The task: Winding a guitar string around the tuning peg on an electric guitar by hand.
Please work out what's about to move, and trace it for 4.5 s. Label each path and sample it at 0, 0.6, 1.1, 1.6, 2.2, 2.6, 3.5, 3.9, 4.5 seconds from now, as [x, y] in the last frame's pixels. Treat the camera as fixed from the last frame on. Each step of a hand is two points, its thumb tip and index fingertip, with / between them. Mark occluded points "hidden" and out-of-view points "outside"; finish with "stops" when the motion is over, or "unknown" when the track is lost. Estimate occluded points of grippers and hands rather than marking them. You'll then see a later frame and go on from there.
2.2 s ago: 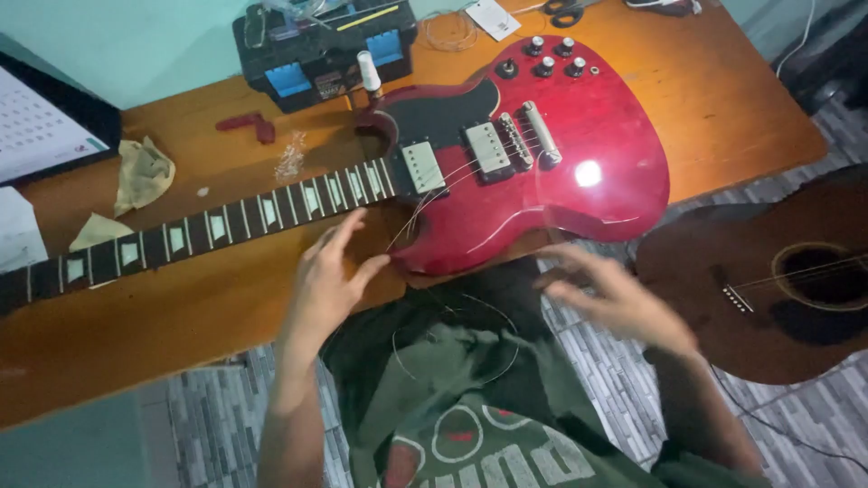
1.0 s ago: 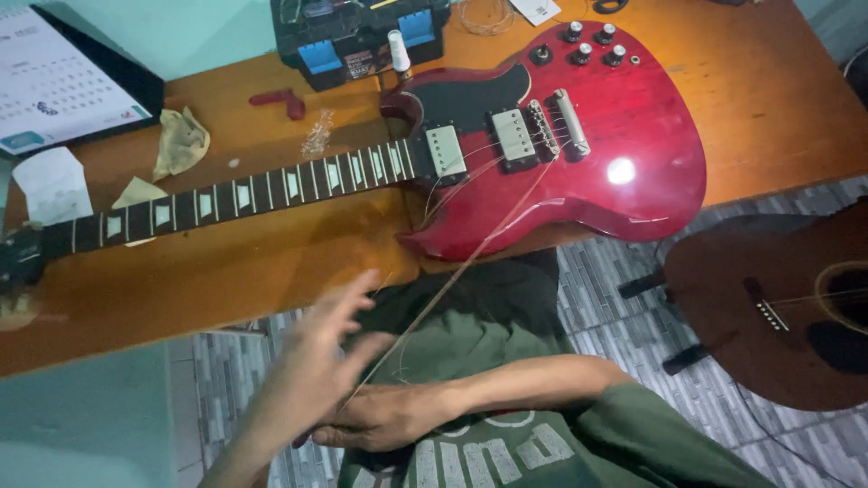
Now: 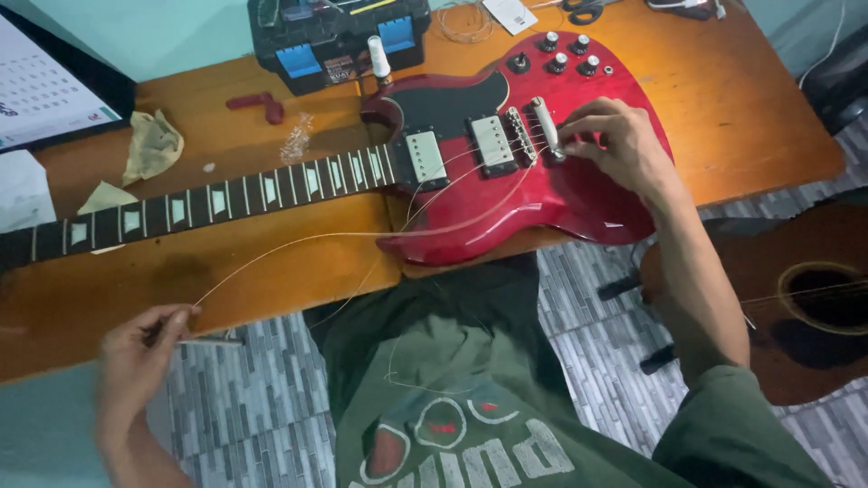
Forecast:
bronze-colored guitar string: [339, 235] [378, 297] [360, 243] [338, 240] [342, 241] [325, 261] [328, 250] [365, 241] [370, 185]
left hand: [181, 324]/[192, 314] [208, 330]/[216, 318] [209, 330]/[219, 318] [127, 336]/[138, 326] [113, 335]/[123, 327] [93, 352]/[103, 347] [95, 363]/[102, 356] [151, 374]/[149, 355] [232, 334]/[236, 314]
right hand: [567, 149]/[562, 135] [552, 156]/[549, 96] [548, 148]/[543, 97] [596, 147]/[567, 140] [574, 147]/[563, 131] [534, 170]/[529, 152] [567, 156]/[566, 141] [599, 132]/[604, 132] [640, 147]/[647, 122]

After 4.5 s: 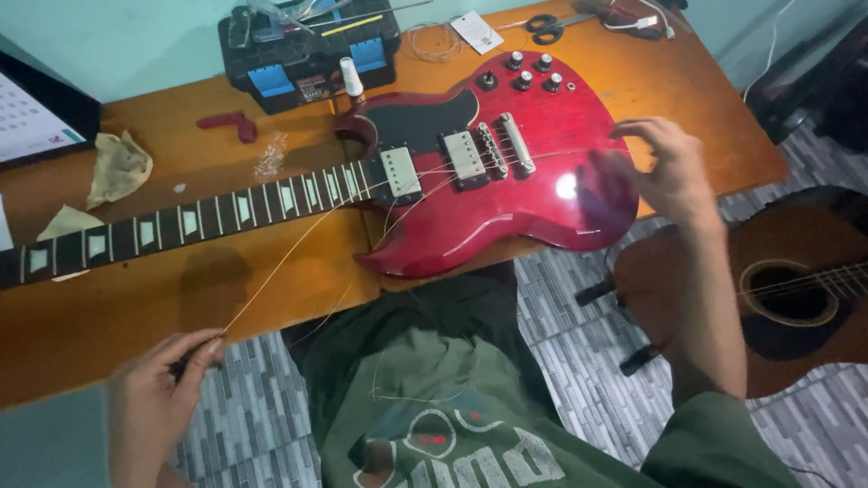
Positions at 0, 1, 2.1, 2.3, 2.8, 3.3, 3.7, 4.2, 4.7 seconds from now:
bronze-colored guitar string: [350, 201] [447, 214] [485, 204] [536, 154] [552, 153] [561, 153] [557, 153] [575, 157] [672, 219]
left hand: [210, 355]/[214, 334] [385, 272]/[391, 255] [451, 258]/[461, 235] [498, 229]/[504, 215] [527, 211]/[534, 185] [535, 192]/[535, 171] [521, 164]/[549, 111] [543, 175]/[544, 163] [513, 144]/[517, 152]
right hand: [606, 159]/[610, 136] [608, 163]/[615, 152] [596, 155]/[598, 127] [539, 157]/[540, 150] [567, 155]/[566, 151] [570, 156]/[571, 151] [562, 160]/[571, 154] [554, 160]/[565, 162] [551, 152]/[565, 161]

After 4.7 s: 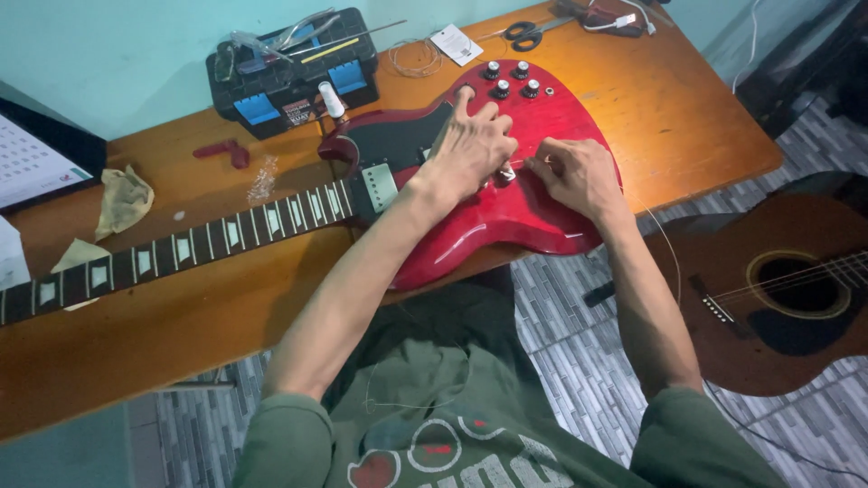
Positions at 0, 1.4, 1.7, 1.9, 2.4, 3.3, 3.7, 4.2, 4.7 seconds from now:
bronze-colored guitar string: [654, 217] [462, 296] [364, 276] [410, 216] [259, 163] [254, 191] [278, 201] [298, 263] [294, 237]
left hand: [490, 154]/[494, 161] [377, 353]/[397, 377] [208, 357]/[231, 360] [186, 284]/[219, 279] [193, 189]/[213, 204] [256, 174]/[282, 195] [268, 195]/[287, 202] [274, 263]/[320, 237] [297, 245]/[287, 228]
right hand: [528, 158]/[543, 167] [701, 86]/[700, 88] unknown

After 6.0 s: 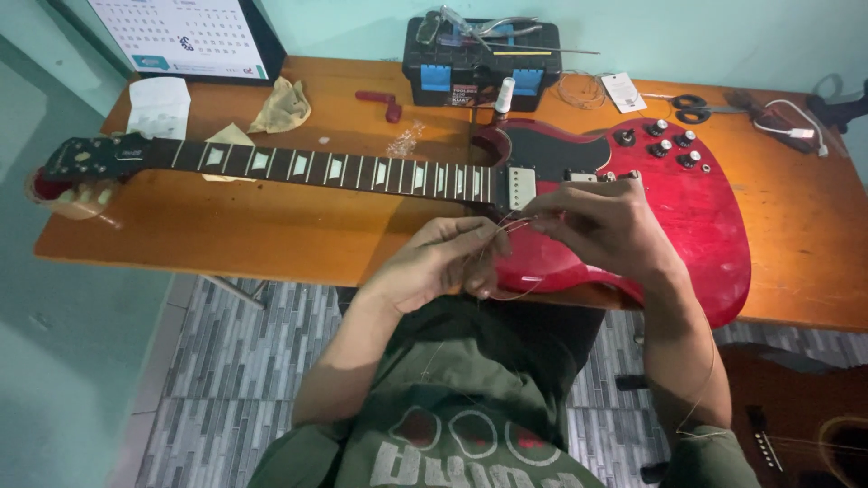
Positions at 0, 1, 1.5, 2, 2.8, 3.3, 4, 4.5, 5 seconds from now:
bronze-colored guitar string: [515, 224] [516, 216] [511, 239] [512, 268] [509, 228] [494, 232] [494, 233] [507, 238] [506, 236]
left hand: [491, 232]/[506, 250] [435, 207]/[438, 197] [481, 268]/[509, 266] [505, 338]/[514, 315] [486, 304]/[506, 262] [466, 250]/[468, 235] [464, 242]/[464, 246] [469, 312]/[512, 301] [483, 289]/[481, 293]
right hand: [531, 223]/[523, 213] [547, 216]/[537, 210] [534, 236]/[525, 229] [530, 258]/[517, 253] [539, 227]/[529, 215] [530, 245]/[524, 230] [519, 248]/[518, 244] [532, 240]/[532, 230] [548, 247]/[547, 234]

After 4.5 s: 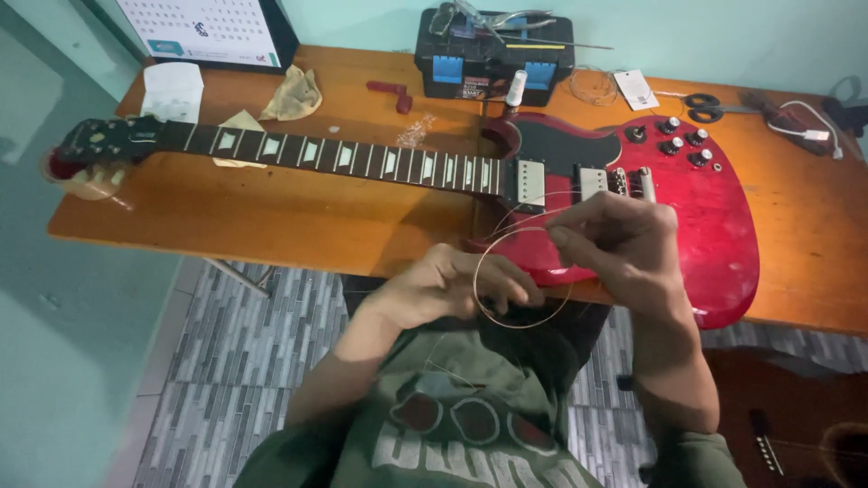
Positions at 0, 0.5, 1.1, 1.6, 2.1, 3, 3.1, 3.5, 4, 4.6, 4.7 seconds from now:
bronze-colored guitar string: [518, 230] [516, 229] [523, 241] [503, 264] [505, 240] [493, 209] [491, 211] [509, 211] [517, 162] [469, 279] [469, 280]
left hand: [479, 302]/[522, 293] [492, 281]/[491, 285] [480, 310]/[497, 313] [496, 266]/[515, 273] [488, 269]/[502, 275] [462, 231]/[477, 227] [464, 232]/[479, 230] [449, 215]/[467, 213] [437, 214]/[456, 208] [459, 199]/[478, 197] [439, 198]/[460, 193]
right hand: [543, 234]/[543, 224] [558, 242]/[557, 229] [561, 251]/[564, 238] [519, 270]/[511, 260] [530, 254]/[513, 236] [530, 238]/[520, 228] [524, 240]/[516, 218] [547, 236]/[557, 161] [576, 229]/[603, 191] [469, 328]/[456, 245] [493, 315]/[465, 276]

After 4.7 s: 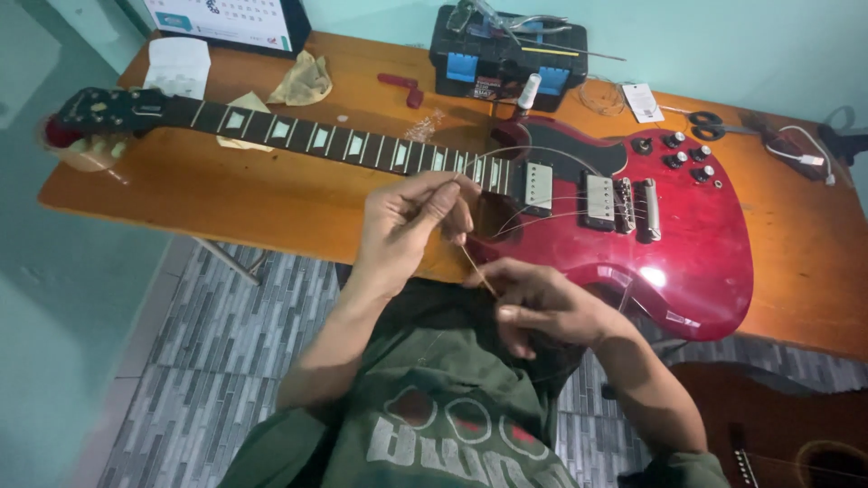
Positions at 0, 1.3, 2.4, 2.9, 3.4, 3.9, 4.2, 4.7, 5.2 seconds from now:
bronze-colored guitar string: [480, 274] [532, 258] [526, 233] [543, 231] [529, 263] [521, 276] [528, 278] [528, 270] [531, 299]
left hand: [459, 189]/[479, 186] [517, 264]/[532, 264] [489, 218]/[505, 211] [466, 210]/[483, 202] [485, 294]/[494, 291] [479, 311]/[502, 303] [466, 275]/[513, 314] [490, 285]/[521, 289] [498, 354]/[522, 347]
right hand: [500, 311]/[474, 271] [540, 287]/[533, 292] [556, 278]/[560, 231] [581, 278]/[564, 267] [568, 279]/[554, 274] [561, 288]/[544, 280] [561, 291]/[539, 281] [571, 285]/[549, 273] [563, 294]/[536, 289]

